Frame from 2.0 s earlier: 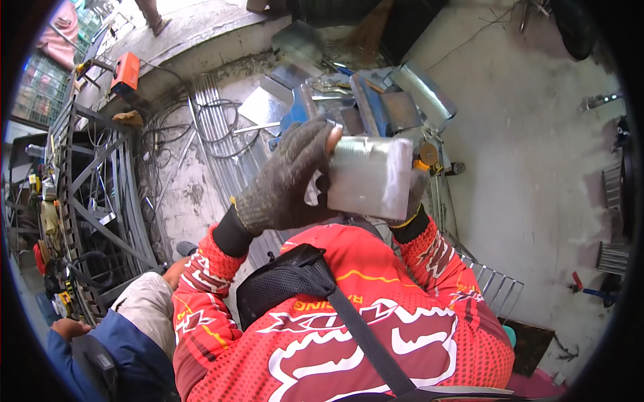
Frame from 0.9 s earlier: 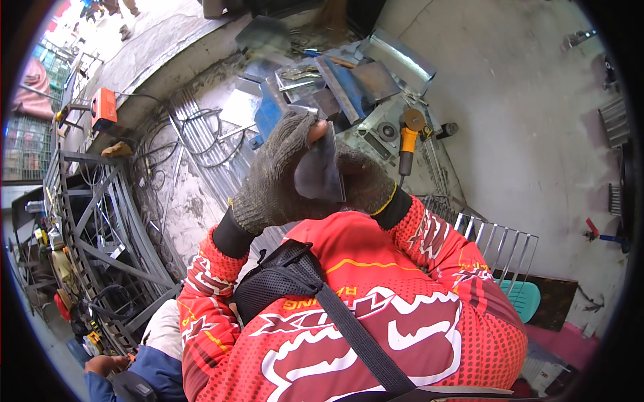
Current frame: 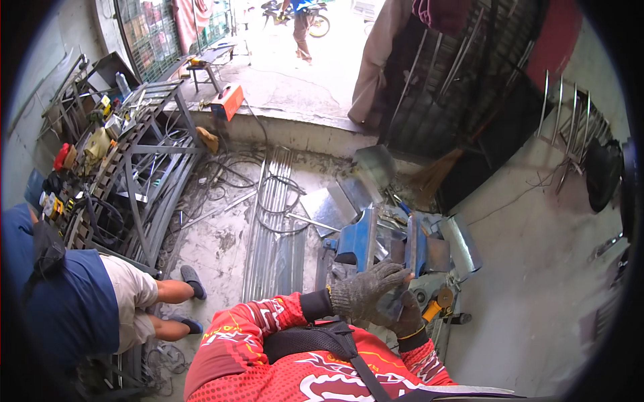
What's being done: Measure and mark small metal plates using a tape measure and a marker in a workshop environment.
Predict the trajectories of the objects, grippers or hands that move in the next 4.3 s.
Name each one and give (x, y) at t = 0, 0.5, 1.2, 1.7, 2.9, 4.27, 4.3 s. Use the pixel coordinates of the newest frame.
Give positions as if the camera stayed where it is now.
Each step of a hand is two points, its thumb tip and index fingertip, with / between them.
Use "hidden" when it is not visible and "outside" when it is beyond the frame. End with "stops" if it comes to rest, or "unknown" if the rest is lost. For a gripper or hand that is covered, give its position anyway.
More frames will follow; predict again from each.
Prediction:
small shiny metal plate: (392, 301) (389, 299) (394, 309) (434, 332) hidden hidden hidden
left hand: (387, 319)/(412, 272) (379, 318)/(404, 270) (381, 328)/(411, 290) (410, 350)/(444, 311) outside (357, 388)/(364, 397) (357, 387)/(364, 395)
right hand: (410, 294)/(389, 277) (408, 292)/(386, 274) (396, 313)/(393, 287) (442, 335)/(431, 321) (460, 373)/(455, 361) (457, 371)/(447, 365) (456, 368)/(447, 360)

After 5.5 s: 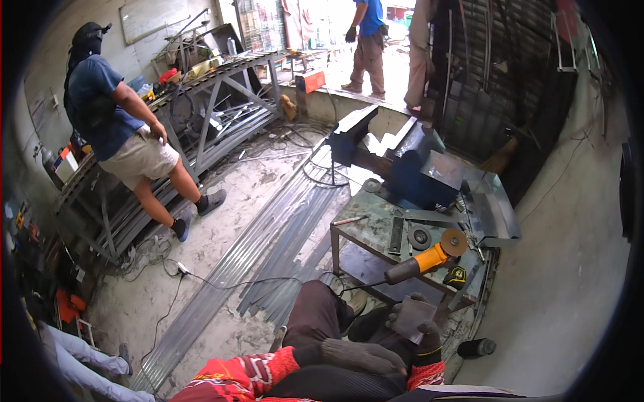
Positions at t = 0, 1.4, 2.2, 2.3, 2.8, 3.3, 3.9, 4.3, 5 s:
left hand: (383, 371)/(396, 371) (347, 277)/(344, 272) (364, 293)/(363, 288) (355, 288)/(355, 285) (337, 290)/(329, 280) (338, 288)/(329, 278) (336, 287)/(328, 278) stops
right hand: (419, 327)/(415, 295) (442, 311)/(417, 304) (429, 312)/(410, 307) (427, 315)/(411, 305) (413, 322)/(400, 306) (412, 321)/(401, 304) (410, 322)/(399, 304) stops

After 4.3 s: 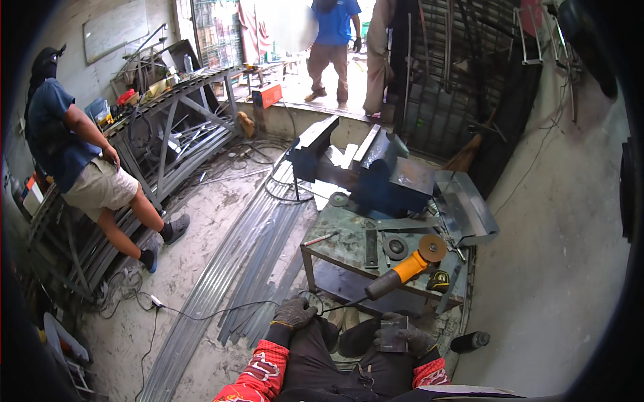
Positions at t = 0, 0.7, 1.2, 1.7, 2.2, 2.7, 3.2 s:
small shiny metal plate: (393, 335) (392, 334) (400, 333) (585, 329) (559, 339) (487, 384) (395, 336)
left hand: (316, 309)/(306, 303) (314, 309)/(305, 304) (219, 266)/(220, 258) outside outside outside/(285, 389) (358, 369)/(375, 324)
right hand: (399, 334)/(385, 317) (397, 334)/(384, 318) (404, 336)/(392, 313) (410, 353)/(426, 309) (403, 371)/(416, 333) (484, 370)/(466, 343) (437, 322)/(390, 306)

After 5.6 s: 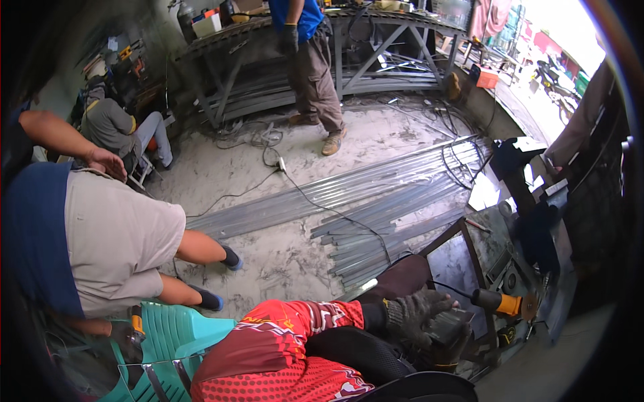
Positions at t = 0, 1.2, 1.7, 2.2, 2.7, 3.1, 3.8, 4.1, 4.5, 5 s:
small shiny metal plate: (450, 328) (449, 318) (448, 317) (446, 315) (451, 317) (477, 323) (482, 322) (482, 323) (483, 321) (478, 319)
try square with dark handle: (500, 269) (500, 269) (500, 269) (500, 269) (500, 269) (500, 269) (503, 259) (507, 257) (511, 257) (506, 260)
left hand: (426, 339)/(454, 298) (416, 291)/(427, 269) (424, 281)/(426, 267) (417, 277)/(420, 256) (422, 274)/(424, 256) (426, 273)/(432, 253) (493, 273)/(498, 241) (498, 274)/(505, 242) (500, 272)/(506, 240) (458, 294)/(475, 267)
right hand: (470, 326)/(459, 308) (471, 318)/(454, 303) (470, 317)/(455, 305) (462, 314)/(452, 303) (469, 316)/(457, 305) (497, 335)/(483, 300) (496, 331)/(485, 305) (496, 331)/(486, 305) (498, 329)/(487, 306) (490, 323)/(482, 305)

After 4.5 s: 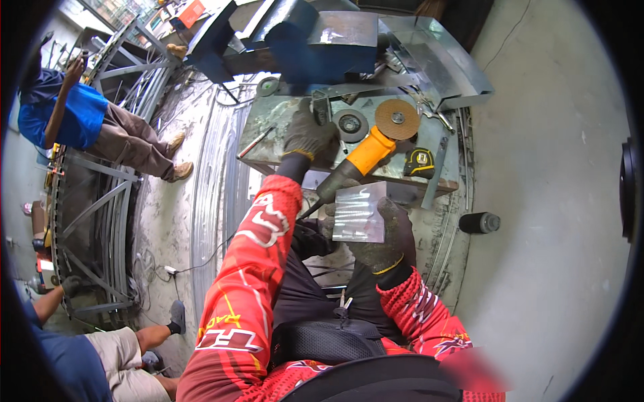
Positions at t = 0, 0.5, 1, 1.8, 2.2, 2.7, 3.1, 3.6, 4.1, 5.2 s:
small shiny metal plate: (359, 212) (354, 214) (344, 230) (334, 239) (320, 250) (329, 246) (329, 250) (333, 242) stops
left hand: (334, 131)/(303, 103) (308, 221)/(284, 188) (351, 256)/(326, 203) (342, 259)/(313, 215) (332, 270)/(298, 225) (338, 269)/(309, 226) (341, 268)/(312, 229) (346, 265)/(316, 212) stops
right hand: (388, 197)/(347, 191) (371, 203)/(344, 194) (354, 222)/(334, 201) (335, 230)/(319, 215) (323, 239)/(299, 225) (336, 235)/(309, 216) (332, 238)/(307, 219) (341, 230)/(316, 214) (334, 230)/(317, 208) (335, 230)/(320, 207)

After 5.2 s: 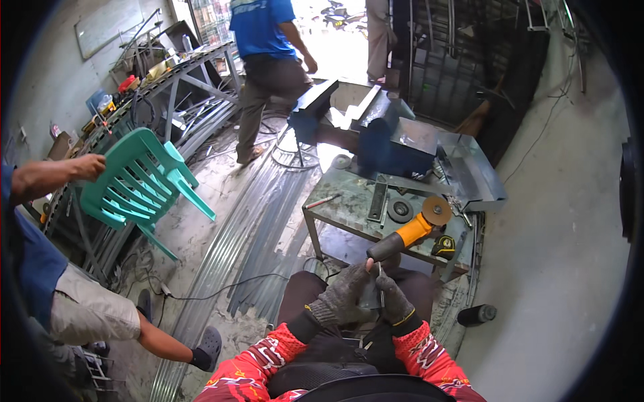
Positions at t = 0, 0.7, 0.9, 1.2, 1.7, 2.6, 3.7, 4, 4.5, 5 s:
small shiny metal plate: (372, 288) (370, 289) (370, 288) (371, 288) (366, 289) (373, 289) (376, 293) (374, 290) (374, 287) (393, 282)
left hand: (373, 310)/(371, 258) (372, 312)/(365, 260) (373, 314)/(367, 261) (373, 312)/(366, 262) (372, 313)/(360, 263) (379, 309)/(369, 258) (381, 310)/(379, 259) (383, 311)/(379, 259) (380, 313)/(373, 257) (373, 312)/(375, 252)
right hand: (378, 279)/(364, 263) (378, 279)/(364, 265) (377, 279)/(364, 266) (377, 279)/(363, 269) (374, 282)/(360, 267) (380, 279)/(366, 266) (376, 281)/(366, 263) (377, 281)/(365, 265) (375, 277)/(366, 259) (414, 271)/(386, 253)

